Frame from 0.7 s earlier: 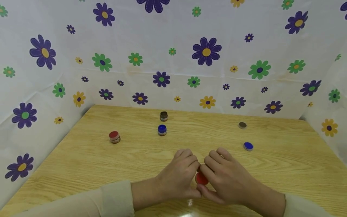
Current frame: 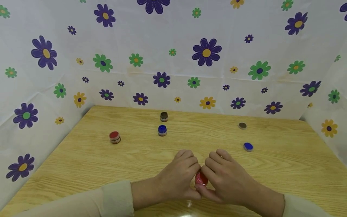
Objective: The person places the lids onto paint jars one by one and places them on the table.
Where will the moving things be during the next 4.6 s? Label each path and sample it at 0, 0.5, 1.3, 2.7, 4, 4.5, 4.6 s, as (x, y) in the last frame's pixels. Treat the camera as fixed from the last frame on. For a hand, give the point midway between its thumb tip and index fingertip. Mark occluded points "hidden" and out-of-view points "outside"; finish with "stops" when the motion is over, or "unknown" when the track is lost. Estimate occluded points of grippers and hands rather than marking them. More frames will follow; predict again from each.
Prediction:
bright red paint jar: (200, 180) (198, 179) (180, 166) (142, 138) hidden (138, 136) (138, 136)
bright red jar lid: (202, 178) (199, 177) (180, 163) (142, 135) hidden (137, 132) (137, 132)
left hand: (192, 178) (191, 177) (174, 164) (139, 137) (148, 133) (157, 133) (158, 132)
right hand: (195, 176) (196, 175) (207, 159) (238, 141) (239, 145) stops

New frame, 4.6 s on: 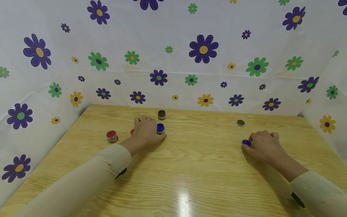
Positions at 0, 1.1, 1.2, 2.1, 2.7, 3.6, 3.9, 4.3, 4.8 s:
blue paint jar: (160, 128) (163, 136) (164, 137) (175, 150) (184, 158) (191, 161) stops
blue jar lid: (246, 143) (243, 144) (242, 145) (223, 152) (210, 157) (199, 158) (197, 159) (195, 160) (194, 161)
left hand: (156, 131) (158, 137) (159, 138) (169, 151) (177, 159) (184, 161) stops
right hand: (237, 142) (232, 144) (231, 145) (214, 151) (202, 156) (192, 157) (190, 157) (188, 158) (187, 158)

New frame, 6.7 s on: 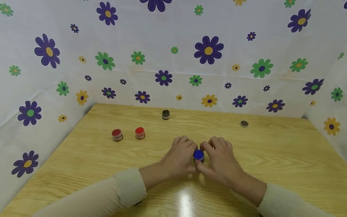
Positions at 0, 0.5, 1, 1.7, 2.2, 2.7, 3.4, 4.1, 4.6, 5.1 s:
blue jar lid: (198, 154) (198, 154) (198, 157) (199, 159) (198, 156) (199, 158) (201, 159) stops

